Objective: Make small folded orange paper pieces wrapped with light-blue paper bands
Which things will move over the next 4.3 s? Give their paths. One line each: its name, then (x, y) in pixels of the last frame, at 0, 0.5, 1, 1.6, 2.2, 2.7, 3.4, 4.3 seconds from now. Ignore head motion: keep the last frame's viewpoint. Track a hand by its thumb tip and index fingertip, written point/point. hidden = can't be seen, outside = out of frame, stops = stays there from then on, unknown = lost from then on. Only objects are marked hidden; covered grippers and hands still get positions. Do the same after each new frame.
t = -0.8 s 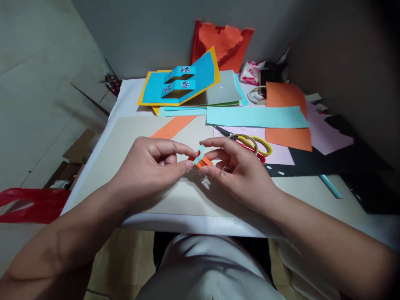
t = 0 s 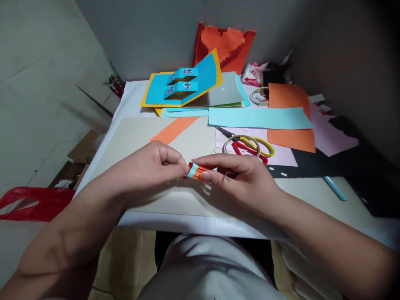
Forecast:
folded orange paper piece with light-blue bands: (200, 172) (202, 157) (203, 158) (204, 159) (200, 159) (206, 161) (205, 154) (199, 164)
left hand: (187, 171)/(183, 184) (187, 160)/(182, 171) (191, 158)/(194, 156) (184, 159)/(195, 158) (182, 163)/(188, 168) (188, 165)/(194, 175) (197, 163)/(192, 176) (185, 156)/(185, 157)
right hand: (200, 174)/(191, 168) (207, 161)/(204, 151) (208, 157)/(203, 153) (209, 158)/(203, 153) (212, 155)/(216, 159) (215, 149)/(219, 156) (216, 151)/(219, 154) (219, 156)/(211, 150)

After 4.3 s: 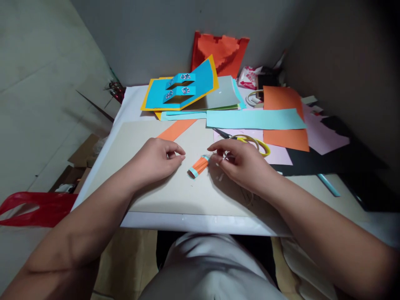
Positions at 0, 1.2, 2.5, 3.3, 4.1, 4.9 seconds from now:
thin roll of double-sided tape: (239, 148) (202, 139) (184, 162) (184, 161) (188, 159) (189, 169)
left hand: (185, 157)/(185, 158) (193, 158)/(194, 146) (197, 178)/(187, 191) (198, 176)/(177, 189) (193, 169)/(180, 191) (192, 180)/(183, 200)
right hand: (217, 156)/(210, 151) (217, 154)/(217, 158) (206, 172)/(200, 166) (209, 168)/(204, 173) (207, 166)/(201, 161) (206, 182)/(202, 182)

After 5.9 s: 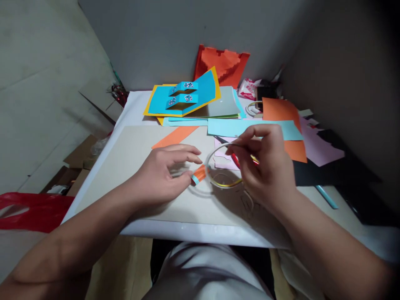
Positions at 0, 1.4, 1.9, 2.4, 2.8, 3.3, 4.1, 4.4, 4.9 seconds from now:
folded orange paper piece with light-blue bands: (200, 173) (195, 170) (197, 177) (200, 182) (195, 181) (187, 173) (186, 167) stops
thin roll of double-sided tape: (225, 166) (232, 160) stops
left hand: (189, 174)/(203, 168) (207, 182)/(210, 183) (206, 184)/(216, 164) (214, 191)/(206, 192) (209, 179)/(206, 195) (201, 178)/(197, 190) (199, 176)/(197, 182) stops
right hand: (231, 158)/(234, 146) (209, 176)/(225, 159) (210, 173)/(226, 163) (216, 175)/(228, 167) (220, 177)/(232, 170) (214, 184)/(223, 173) (204, 172)/(208, 179) (203, 170)/(206, 176) (204, 170)/(204, 174)

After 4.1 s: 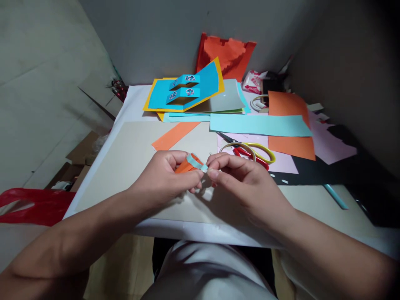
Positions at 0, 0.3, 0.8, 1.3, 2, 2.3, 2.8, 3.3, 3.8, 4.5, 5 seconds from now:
left hand: (202, 174)/(199, 181) (203, 172)/(199, 181) (203, 173)/(200, 182) (200, 170)/(200, 175) (204, 169)/(200, 173) (208, 174)/(206, 177) (202, 171)/(200, 186) (204, 171)/(200, 190) (203, 165)/(200, 182) (200, 170)/(201, 179) (208, 171)/(205, 173)
right hand: (207, 171)/(211, 178) (206, 169)/(209, 175) (207, 168)/(207, 173) (210, 170)/(207, 167) (213, 175)/(210, 166) (215, 170)/(215, 170) (213, 173)/(218, 178) (220, 169)/(224, 175) (211, 167)/(217, 173) (209, 165)/(213, 171) (210, 167)/(212, 164)

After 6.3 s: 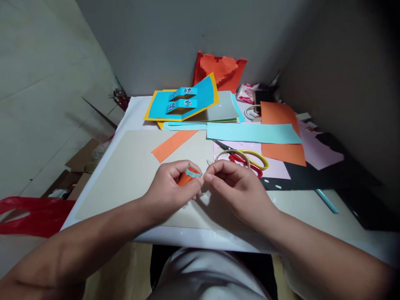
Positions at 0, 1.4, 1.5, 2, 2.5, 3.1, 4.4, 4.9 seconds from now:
folded orange paper piece with light-blue bands: (188, 176) (192, 183) (192, 183) (191, 185) (189, 183) stops
left hand: (204, 181)/(201, 184) (200, 188)/(204, 201) (199, 190)/(203, 202) (197, 192)/(202, 205) (196, 192)/(200, 203) (200, 194)/(203, 202) (196, 195)/(198, 200) (197, 191)/(199, 196)
right hand: (204, 175)/(207, 180) (210, 185)/(205, 190) (210, 186)/(207, 190) (210, 184)/(208, 192) (211, 183)/(208, 189) (213, 187)/(210, 194) (208, 190)/(206, 196) (218, 175)/(213, 178)

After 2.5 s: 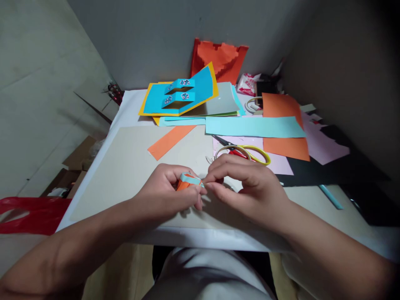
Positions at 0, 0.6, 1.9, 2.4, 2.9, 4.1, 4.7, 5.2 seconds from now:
folded orange paper piece with light-blue bands: (187, 183) (188, 186) (184, 183) (185, 186) (186, 193) (181, 198) (183, 197) (185, 189)
left hand: (195, 192)/(198, 205) (198, 194)/(201, 203) (195, 195)/(196, 201) (196, 192)/(197, 197) (202, 193)/(203, 202) (196, 200)/(202, 213) (196, 203)/(206, 212) (199, 164)/(197, 203)
right hand: (210, 183)/(207, 190) (212, 187)/(209, 195) (207, 191)/(205, 197) (218, 174)/(213, 177) (214, 187)/(199, 186) (215, 198)/(200, 199) (210, 202)/(203, 204) (213, 188)/(205, 194)

